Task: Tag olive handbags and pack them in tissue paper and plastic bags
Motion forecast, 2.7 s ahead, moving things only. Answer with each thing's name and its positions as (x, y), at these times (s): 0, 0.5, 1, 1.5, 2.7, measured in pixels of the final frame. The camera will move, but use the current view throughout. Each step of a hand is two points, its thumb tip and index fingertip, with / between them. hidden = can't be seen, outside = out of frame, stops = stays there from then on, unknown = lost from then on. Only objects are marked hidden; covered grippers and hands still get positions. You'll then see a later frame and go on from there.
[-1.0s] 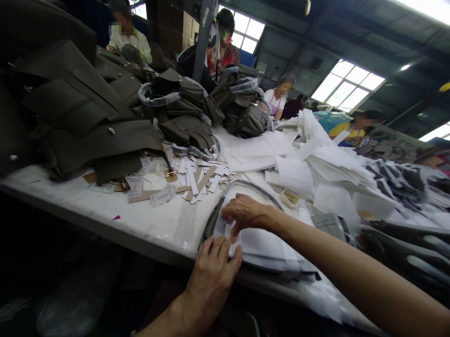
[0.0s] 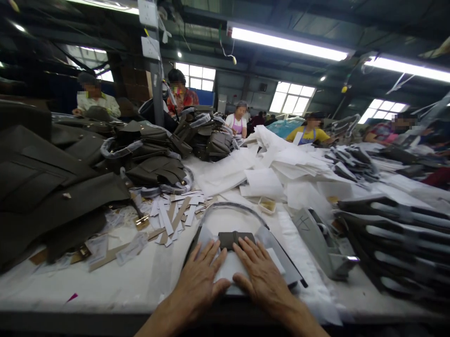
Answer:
hang tag: hidden hidden hidden (123, 237) (165, 234)
left hand: (226, 281)/(228, 252) (216, 277)/(219, 248) (149, 227)/(151, 230) (128, 223)/(131, 227) (182, 221)/(181, 213)
right hand: (233, 276)/(232, 246) (233, 286)/(230, 256) (204, 231)/(203, 233) (204, 235)/(203, 236) (197, 222)/(195, 208)

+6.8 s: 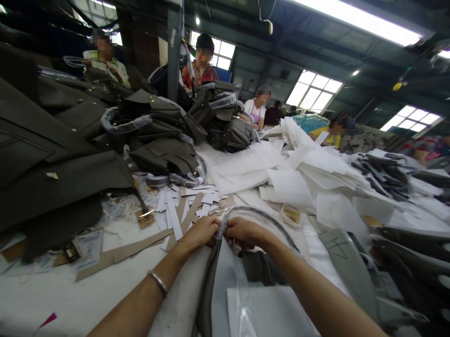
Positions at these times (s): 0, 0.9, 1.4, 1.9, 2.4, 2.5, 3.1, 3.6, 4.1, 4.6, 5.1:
olive handbag wrapped in tissue and plastic: (260, 295) (260, 297) (258, 290) (253, 282) stops
hang tag: (244, 245) (241, 238) (239, 234) (214, 234) (214, 228) (214, 225) (207, 229) (211, 226) (203, 234) (192, 250) (190, 252)
left hand: (217, 227)/(224, 231) (217, 226)/(216, 229) (219, 226)/(217, 228) (217, 212)/(217, 218) (216, 224)/(221, 218) (215, 225)/(217, 215) (200, 219)/(197, 220) (217, 209)/(214, 215) (218, 220)/(211, 223) (216, 215)/(210, 228) (173, 185)/(176, 187)
right hand: (225, 237)/(226, 239) (229, 242)/(224, 237) (244, 240)/(244, 242) (210, 224)/(217, 232) (215, 224)/(216, 220) (214, 224)/(218, 221) (216, 231)/(215, 230) (216, 233)/(214, 235) (217, 238)/(215, 234) (213, 241)/(214, 232) (214, 240)/(212, 232)

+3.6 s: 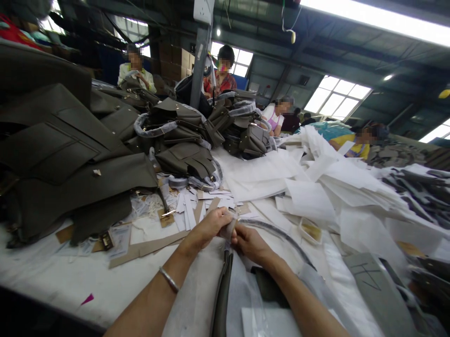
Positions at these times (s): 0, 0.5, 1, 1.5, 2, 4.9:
hang tag: (226, 230) (219, 238) (208, 252) stops
left hand: (236, 215)/(232, 220) (236, 226)/(228, 228) (234, 221)/(227, 233) (193, 187)/(195, 189) (218, 191)/(217, 186) unknown
right hand: (232, 238)/(229, 240) (233, 244)/(231, 239) (229, 246)/(230, 237) (229, 245)/(228, 236) (230, 245)/(227, 237) (243, 229)/(234, 226)

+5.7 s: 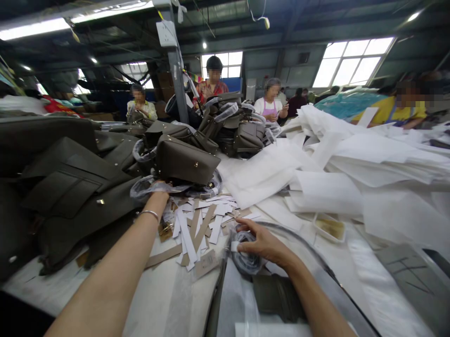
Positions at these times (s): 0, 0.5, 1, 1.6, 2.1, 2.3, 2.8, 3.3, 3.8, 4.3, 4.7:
coiled strap in plastic wrap: (247, 253) (247, 255) (246, 250) (252, 249) (255, 247) (252, 245) (253, 246) (252, 247) (251, 244) (249, 245) (246, 245)
right hand: (241, 247)/(235, 222) (248, 244)/(238, 234) (250, 239)/(245, 234) (257, 235)/(251, 231) (281, 260)/(270, 254) (282, 269)/(272, 264) (287, 270)/(281, 265) (203, 236)/(209, 235) (261, 224)/(257, 217) (270, 206)/(271, 208) (270, 215)/(273, 214)

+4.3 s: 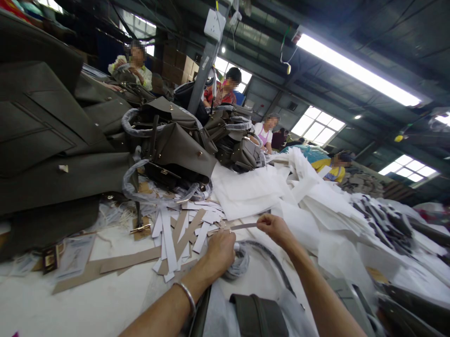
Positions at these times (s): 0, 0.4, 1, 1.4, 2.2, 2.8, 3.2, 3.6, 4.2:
narrow paper strip: (243, 227) (252, 226) (241, 229) (240, 228) (246, 206) (242, 237) (250, 276) (248, 260) (252, 238)
left hand: (230, 250)/(235, 245) (249, 230)/(247, 229) (248, 224)/(244, 222) (251, 232)/(244, 220) (232, 226)/(228, 219) (240, 227)/(237, 229) (230, 248)/(235, 242) (231, 243)/(236, 239) (234, 240)/(240, 237)
right hand: (260, 226)/(259, 228) (268, 236)/(267, 235) (252, 237)/(246, 238) (245, 240)/(248, 243) (254, 214)/(253, 217) (251, 240)/(245, 239) (262, 273)/(257, 270) (254, 264)/(254, 266) (254, 241)/(255, 242)

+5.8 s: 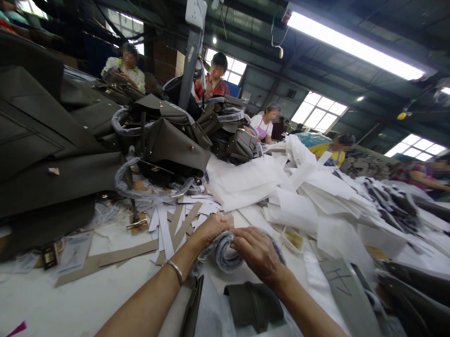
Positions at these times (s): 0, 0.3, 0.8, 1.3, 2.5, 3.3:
olive handbag wrapped in tissue and plastic: (250, 312) (249, 314) (252, 315) (253, 319) (252, 326) outside
coiled strap in plastic wrap: (229, 253) (228, 259) (231, 265) (232, 268) (230, 267) (229, 267)
left hand: (234, 228)/(229, 231) (232, 234)/(226, 238) (231, 237)/(228, 240) (235, 252)/(235, 243) (233, 250)/(233, 247) (236, 245)/(233, 241)
right hand: (235, 245)/(232, 244) (235, 244)/(230, 247) (232, 241)/(239, 243) (234, 245)/(242, 239) (238, 245)/(231, 247) (228, 257)/(233, 239)

